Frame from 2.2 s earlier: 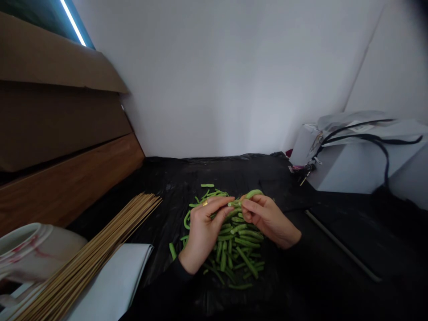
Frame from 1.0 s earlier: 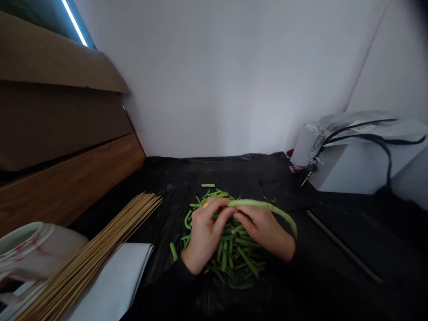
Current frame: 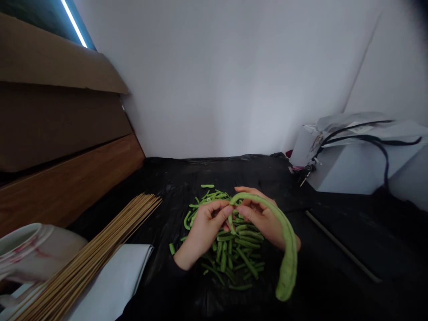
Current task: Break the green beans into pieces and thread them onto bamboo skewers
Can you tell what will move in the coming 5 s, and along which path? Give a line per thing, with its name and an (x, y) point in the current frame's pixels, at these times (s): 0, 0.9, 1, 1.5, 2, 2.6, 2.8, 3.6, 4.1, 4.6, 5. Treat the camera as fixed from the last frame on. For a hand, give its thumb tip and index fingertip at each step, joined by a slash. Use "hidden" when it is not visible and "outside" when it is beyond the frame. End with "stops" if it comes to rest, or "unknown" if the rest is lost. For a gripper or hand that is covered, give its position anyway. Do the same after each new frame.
long green bean: (277, 212) (253, 239) (254, 242) (245, 226) (286, 187) (264, 182) (264, 182) (263, 191) (270, 194) (223, 167) (231, 167)
left hand: (237, 208)/(236, 216) (228, 210)/(229, 222) (224, 213)/(225, 223) (228, 207)/(229, 216) (234, 208)/(231, 216) (246, 228)/(249, 235) (238, 218)/(242, 223) (234, 211)/(243, 203) (235, 212)/(243, 203) (229, 204)/(231, 202) (228, 203)/(229, 202)
right hand: (239, 207)/(235, 194) (241, 212)/(238, 207) (240, 213)/(237, 208) (243, 204)/(243, 204) (245, 195)/(243, 199) (244, 203)/(239, 205) (244, 205)/(242, 210) (234, 214)/(234, 225) (237, 206)/(236, 214) (236, 229)/(239, 228) (244, 245)/(245, 245)

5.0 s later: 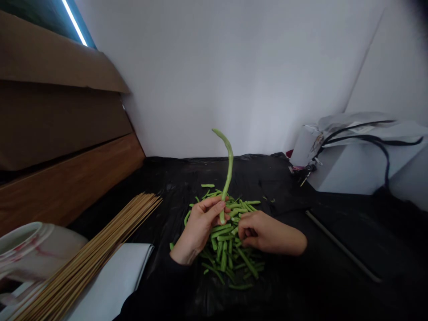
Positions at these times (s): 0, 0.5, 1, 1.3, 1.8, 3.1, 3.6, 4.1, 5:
long green bean: (231, 167) (236, 165) (267, 194) (259, 193) (263, 185) (253, 192) (260, 192) (264, 190) (266, 191)
curved green bean piece: hidden hidden hidden hidden hidden hidden (236, 216) (225, 203) hidden
left hand: (228, 203)/(229, 202) (228, 202)/(228, 200) (237, 212)/(236, 210) (234, 207)/(232, 226) (239, 220)/(235, 226) (242, 222)/(241, 221) (235, 212)/(236, 211) (223, 200)/(226, 198) (231, 212)/(230, 197)
right hand: (244, 245)/(244, 245) (268, 194)/(266, 194) (249, 199)/(242, 195) (247, 200)/(243, 200) (247, 200)/(245, 202) (246, 198)/(244, 209) (247, 197)/(249, 210) (250, 192)/(252, 201) (251, 195)/(251, 199)

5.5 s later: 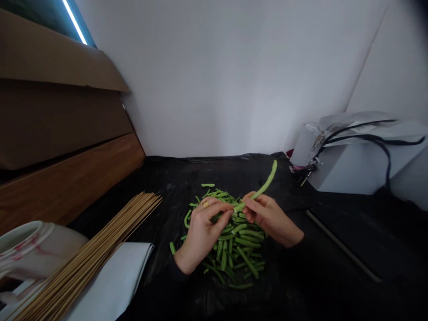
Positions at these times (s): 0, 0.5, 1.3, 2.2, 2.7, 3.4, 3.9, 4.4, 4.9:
long green bean: (261, 190) (237, 192) (240, 192) (255, 190) (246, 184) (250, 199) (250, 207) (251, 203) (247, 207)
left hand: (231, 212)/(234, 211) (240, 225)/(244, 227) (225, 207)/(230, 207) (239, 221)/(235, 208) (229, 209)/(228, 207) (221, 206)/(223, 201) (225, 209)/(226, 204) (225, 210)/(227, 206) (229, 214)/(229, 210)
right hand: (245, 200)/(243, 203) (241, 206)/(231, 201) (241, 208)/(235, 205) (238, 209)/(238, 208) (266, 189)/(266, 191) (247, 198)/(244, 198) (238, 209)/(234, 206) (244, 204)/(239, 203) (246, 205)/(241, 206)

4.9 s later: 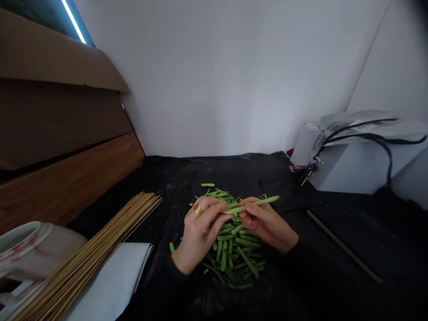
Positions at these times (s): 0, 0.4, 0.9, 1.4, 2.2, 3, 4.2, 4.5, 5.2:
long green bean: (247, 207) (249, 208) (254, 200) (258, 194) (261, 191) (241, 202) (247, 198) (235, 194) (236, 192)
short green bean piece: hidden hidden (229, 207) (223, 198) hidden hidden hidden hidden hidden
left hand: (229, 215)/(229, 210) (234, 219)/(236, 215) (231, 211)/(234, 204) (218, 200)/(222, 194) (225, 211)/(234, 200) (241, 229)/(247, 231) (237, 218)/(228, 217) (237, 218)/(230, 217) (233, 211)/(230, 207)
right hand: (246, 205)/(241, 206) (241, 209)/(238, 212) (247, 201)/(245, 202) (253, 194)/(251, 194) (254, 192)/(250, 188) (240, 205)/(233, 204) (243, 205)/(239, 207) (237, 211)/(234, 214) (252, 196)/(245, 194)

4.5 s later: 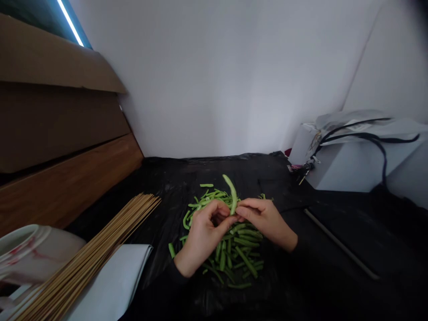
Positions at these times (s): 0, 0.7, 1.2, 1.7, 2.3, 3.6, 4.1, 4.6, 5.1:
long green bean: (233, 194) (234, 192) (238, 194) (237, 192) (239, 199) (236, 207) (238, 202) (237, 203) (230, 212)
short green bean piece: hidden hidden hidden hidden hidden (228, 207) (216, 197) hidden hidden
left hand: (236, 218)/(228, 217) (231, 211)/(229, 207) (234, 213)/(233, 209) (231, 210)/(231, 207) (225, 207)/(229, 203) (230, 213)/(233, 208) (215, 200)/(219, 194) (225, 209)/(227, 201) (221, 210)/(223, 210)
right hand: (235, 211)/(233, 214) (251, 196)/(244, 194) (237, 211)/(237, 212) (263, 191)/(261, 194) (250, 200)/(244, 189) (239, 214)/(233, 207) (242, 208)/(238, 209) (240, 209)/(237, 210) (231, 217)/(237, 232)

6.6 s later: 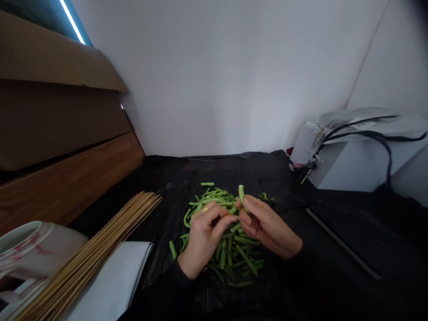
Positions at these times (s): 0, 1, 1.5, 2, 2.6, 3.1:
long green bean: (243, 198) (212, 197) (218, 203) (227, 209) (223, 208) (218, 198)
left hand: (234, 217)/(231, 221) (219, 200)/(222, 202) (224, 205)/(226, 205) (228, 205)/(223, 205) (225, 203)/(230, 196) (218, 203)/(221, 195)
right hand: (244, 200)/(239, 210) (259, 196)/(253, 194) (238, 212)/(232, 217) (242, 221)/(240, 231) (236, 223)/(230, 224) (250, 204)/(243, 204)

